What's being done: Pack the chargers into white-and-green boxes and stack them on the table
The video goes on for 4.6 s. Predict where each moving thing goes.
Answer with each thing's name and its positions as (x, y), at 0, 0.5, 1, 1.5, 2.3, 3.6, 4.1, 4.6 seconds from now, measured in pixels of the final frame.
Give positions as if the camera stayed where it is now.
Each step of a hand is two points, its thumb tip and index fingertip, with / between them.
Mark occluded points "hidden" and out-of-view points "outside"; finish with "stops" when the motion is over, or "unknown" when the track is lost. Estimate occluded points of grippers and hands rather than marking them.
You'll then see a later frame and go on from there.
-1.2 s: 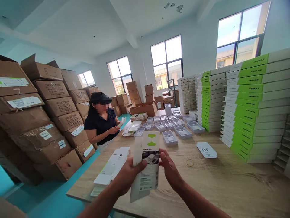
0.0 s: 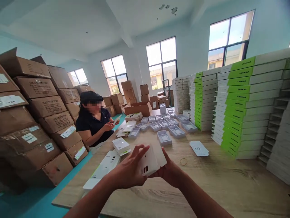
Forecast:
white-and-green charger box: (151, 160) (151, 168) (150, 175) (150, 179) (149, 188) (148, 188) (148, 184) (156, 184)
left hand: (142, 178)/(148, 146) (140, 179)/(155, 163) (142, 174)/(149, 167) (138, 184)/(157, 180) (146, 194)/(146, 192) (141, 195)/(144, 187) (142, 185)/(139, 166) (148, 187)/(146, 167)
right hand: (162, 148)/(146, 154) (153, 158)/(146, 165) (149, 165)/(157, 178) (158, 175)/(158, 180) (156, 187)/(159, 193) (158, 186)/(156, 188) (160, 185)/(152, 169) (168, 187)/(163, 171)

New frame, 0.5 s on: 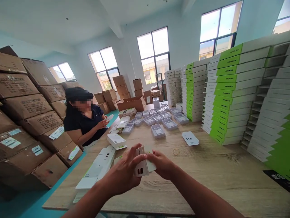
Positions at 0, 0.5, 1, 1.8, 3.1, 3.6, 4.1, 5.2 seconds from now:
white-and-green charger box: (143, 162) (143, 169) (143, 172) (142, 182) (140, 181) (141, 177) (148, 177) (146, 144)
left hand: (134, 173)/(147, 156) (134, 168)/(142, 161) (130, 179)/(149, 173) (139, 188)/(139, 185) (133, 189)/(136, 182) (134, 179)/(131, 162) (140, 181)/(139, 162) (149, 146)/(146, 142)
right hand: (145, 152)/(139, 160) (141, 159)/(150, 171) (151, 168)/(150, 172) (148, 180)/(151, 185) (150, 179)/(148, 181) (152, 177)/(144, 163) (160, 178)/(155, 164) (183, 145)/(183, 141)

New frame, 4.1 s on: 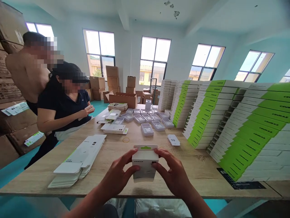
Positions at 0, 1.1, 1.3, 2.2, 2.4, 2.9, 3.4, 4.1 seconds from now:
white-and-green charger box: (145, 162) (141, 137) (138, 135) (141, 134) (142, 136) (131, 128) (133, 131) (144, 143)
small white instruction card: hidden (173, 137) (172, 139) (157, 135) (146, 139) hidden hidden hidden
plastic tray with charger: (147, 129) (147, 129) (147, 129) (147, 129) (147, 129) (150, 133) (153, 150) (152, 150)
left hand: (136, 166)/(137, 150) (142, 140)/(139, 136) (139, 139)/(135, 135) (137, 139)/(137, 135) (138, 141)/(138, 135) (131, 132)/(128, 129) (132, 137)/(132, 130) (139, 146)/(143, 138)
right hand: (155, 164)/(153, 152) (169, 144)/(169, 141) (173, 146)/(171, 140) (164, 136)/(161, 133) (149, 143)/(144, 139) (146, 141)/(145, 137) (155, 158)/(151, 143) (147, 150)/(151, 136)

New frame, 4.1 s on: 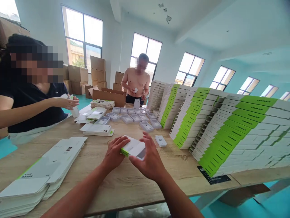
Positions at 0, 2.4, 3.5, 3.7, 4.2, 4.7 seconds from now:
white-and-green charger box: (134, 148) (147, 161) (195, 164) stops
white-and-green charger box: hidden hidden (57, 158) (92, 161) (113, 187) (137, 193)
left hand: (127, 151)/(132, 141) (151, 173)/(159, 168) (52, 157)/(43, 151) (80, 159)/(81, 149) (107, 205)/(127, 168) (132, 170)/(134, 173)
right hand: (137, 155)/(141, 140) (160, 182)/(159, 159) (168, 176)/(166, 170) (140, 173)/(138, 165) (137, 187)/(129, 197) (151, 175)/(141, 187)

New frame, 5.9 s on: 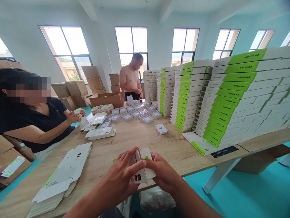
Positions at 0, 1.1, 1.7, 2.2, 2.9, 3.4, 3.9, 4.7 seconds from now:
white-and-green charger box: (141, 167) (137, 171) (135, 172) (132, 170) (133, 171) (131, 167) (129, 170) (129, 140)
left hand: (130, 178)/(146, 162) (128, 174)/(143, 164) (122, 176)/(140, 166) (129, 180)/(126, 178) (128, 181)/(130, 174) (123, 177)/(124, 171) (122, 175)/(120, 161) (131, 141)/(128, 138)
right hand: (140, 160)/(137, 161) (147, 176)/(145, 166) (139, 181)/(132, 172) (140, 164)/(145, 172) (141, 170)/(140, 171) (136, 167)/(136, 163) (141, 168)/(139, 155) (163, 133)/(161, 130)

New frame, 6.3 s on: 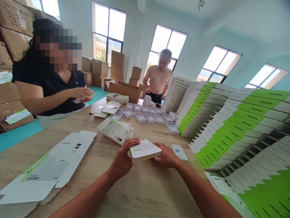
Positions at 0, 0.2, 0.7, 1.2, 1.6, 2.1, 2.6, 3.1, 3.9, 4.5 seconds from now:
white-and-green charger box: (145, 150) (147, 151) (157, 173) outside outside outside outside hidden (231, 193) (248, 207)
plastic tray with charger: hidden (169, 193) (162, 171) outside hidden hidden hidden hidden hidden hidden
left hand: (137, 153)/(141, 144) (137, 154)/(142, 145) (145, 173)/(148, 162) outside/(137, 197) outside outside/(147, 211) outside outside outside (114, 139)/(130, 128)

